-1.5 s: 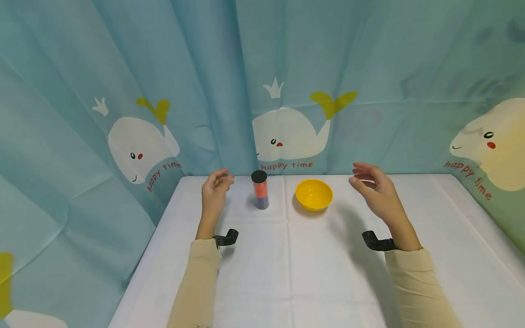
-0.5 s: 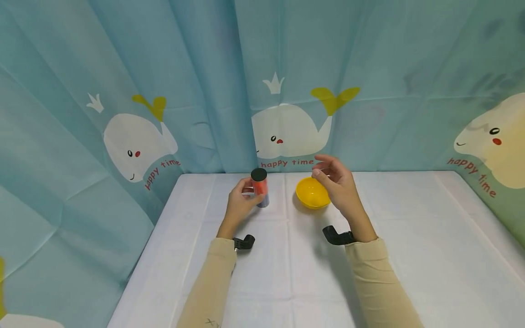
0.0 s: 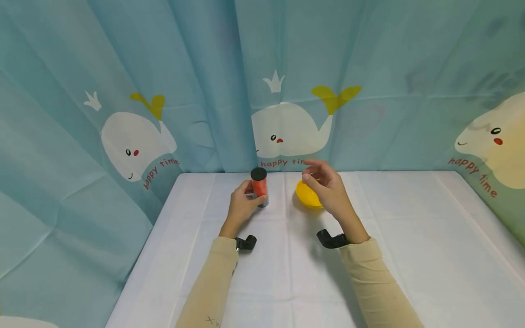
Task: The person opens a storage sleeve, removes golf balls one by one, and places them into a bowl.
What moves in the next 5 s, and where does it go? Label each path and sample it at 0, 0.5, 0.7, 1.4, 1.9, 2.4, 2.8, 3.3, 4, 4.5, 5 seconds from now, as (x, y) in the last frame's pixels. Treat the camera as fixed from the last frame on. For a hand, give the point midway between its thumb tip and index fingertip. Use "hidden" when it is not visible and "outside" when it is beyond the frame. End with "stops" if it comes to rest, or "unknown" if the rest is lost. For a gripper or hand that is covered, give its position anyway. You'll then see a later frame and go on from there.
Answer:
clear plastic storage sleeve: (260, 189) (261, 189) (263, 188) (269, 187) (272, 188) (272, 189) (272, 190) (272, 191) (272, 193) stops
black round cap: (258, 174) (261, 175) (265, 174) (281, 175) (289, 178) (291, 179) (290, 181) (291, 183) stops
orange golf ball: (259, 183) (261, 185) (264, 184) (274, 183) (280, 184) (281, 185) (280, 185) (281, 187) (281, 189) stops
orange golf ball: (261, 191) (261, 191) (262, 191) (267, 188) (270, 189) (270, 190) (269, 192) (270, 193) (269, 194) (269, 197) (268, 199)
left hand: (262, 190) (264, 189) (265, 188) (271, 188) (275, 190) (274, 192) (274, 193) (274, 194) (272, 196) (272, 199) (272, 200)
right hand: (303, 170) (299, 175) (298, 176) (293, 178) (289, 179) (289, 181) (288, 182) (289, 185) stops

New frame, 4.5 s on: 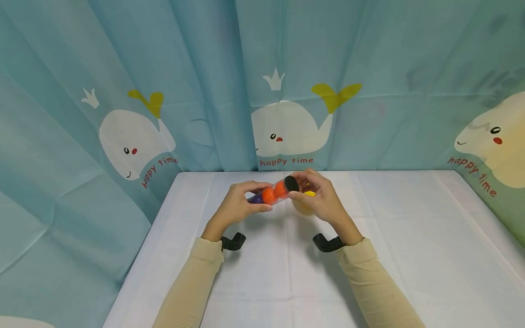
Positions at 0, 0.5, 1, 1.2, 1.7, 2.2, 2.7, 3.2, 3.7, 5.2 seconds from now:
clear plastic storage sleeve: (272, 194) (270, 196) (270, 197) (270, 197) (266, 191) (257, 185) (254, 182) stops
black round cap: (291, 184) (291, 184) (290, 185) (291, 185) (305, 175) (289, 183) (278, 196) (274, 202) (273, 205) (271, 205)
orange golf ball: (281, 190) (281, 190) (281, 192) (280, 193) (276, 183) (268, 175) stops
orange golf ball: (269, 196) (268, 198) (268, 199) (268, 199) (264, 193) (256, 186) (252, 183) stops
dark blue golf ball: (258, 199) (256, 201) (256, 202) (257, 203) (253, 197) (246, 193) (241, 189) stops
left hand: (272, 198) (272, 199) (272, 201) (271, 201) (266, 195) (261, 188) (256, 184) stops
right hand: (289, 187) (289, 187) (289, 189) (288, 189) (303, 179) (288, 184) (276, 198) (273, 204) (273, 206) (271, 198)

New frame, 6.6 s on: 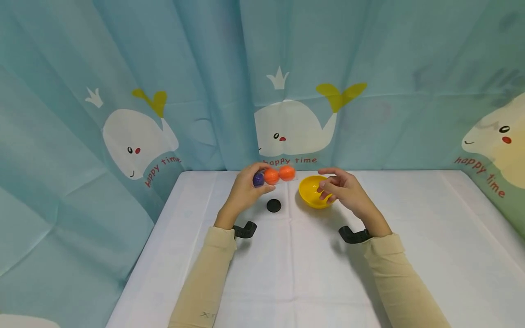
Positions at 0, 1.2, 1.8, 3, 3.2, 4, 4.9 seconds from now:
orange golf ball: (287, 173) (293, 180) (295, 181) (309, 184) (309, 184) (315, 181) (329, 175)
orange golf ball: (272, 177) (277, 181) (278, 181) (294, 182) (292, 181) (275, 181) (275, 181)
dark blue golf ball: (258, 179) (263, 182) (265, 182) (277, 181) (275, 181) (261, 181) (261, 182)
right hand: (319, 179) (309, 184) (306, 186) (307, 186) (308, 186) (315, 184) (328, 176)

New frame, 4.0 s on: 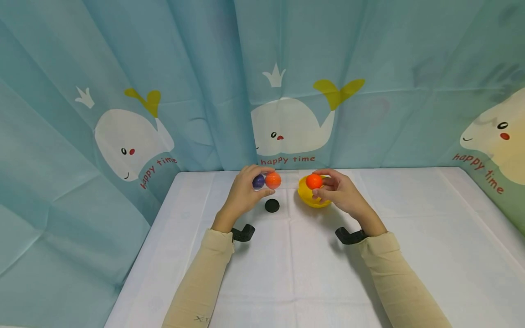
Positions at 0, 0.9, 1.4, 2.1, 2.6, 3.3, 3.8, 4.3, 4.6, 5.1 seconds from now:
orange golf ball: (314, 181) (329, 175) (330, 176) (325, 182) (323, 184) (314, 197) stops
right hand: (314, 183) (326, 175) (329, 177) (326, 182) (325, 185) (324, 185) (327, 180) (326, 174) (317, 178) (306, 185)

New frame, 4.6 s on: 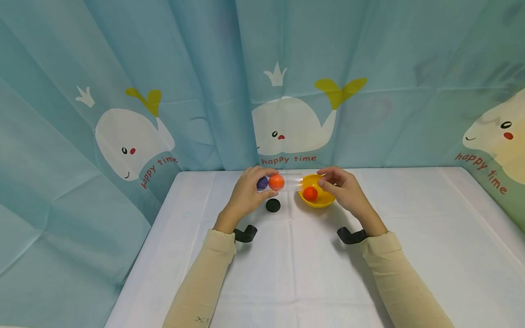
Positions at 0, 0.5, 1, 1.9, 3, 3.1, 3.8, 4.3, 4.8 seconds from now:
orange golf ball: (276, 182) (279, 182) (308, 183) (309, 183) (322, 179) (323, 179) (328, 178) (330, 179) (329, 182)
dark blue golf ball: (262, 183) (264, 183) (287, 181) (291, 181) (277, 180) (273, 179) (260, 180) stops
right hand: (319, 178) (307, 185) (305, 186) (308, 186) (320, 180) (321, 179) (326, 179) (330, 179) (329, 182)

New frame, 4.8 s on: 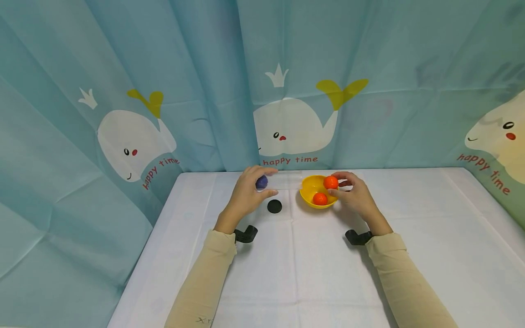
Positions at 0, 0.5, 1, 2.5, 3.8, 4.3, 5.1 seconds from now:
orange golf ball: (331, 183) (330, 185) (320, 189) (320, 189) hidden hidden hidden
dark blue golf ball: (262, 182) (262, 182) (262, 182) (264, 182) (307, 185) (310, 183) (317, 181)
right hand: (331, 183) (329, 185) (331, 184) (323, 180) (306, 188) (308, 186) (316, 183)

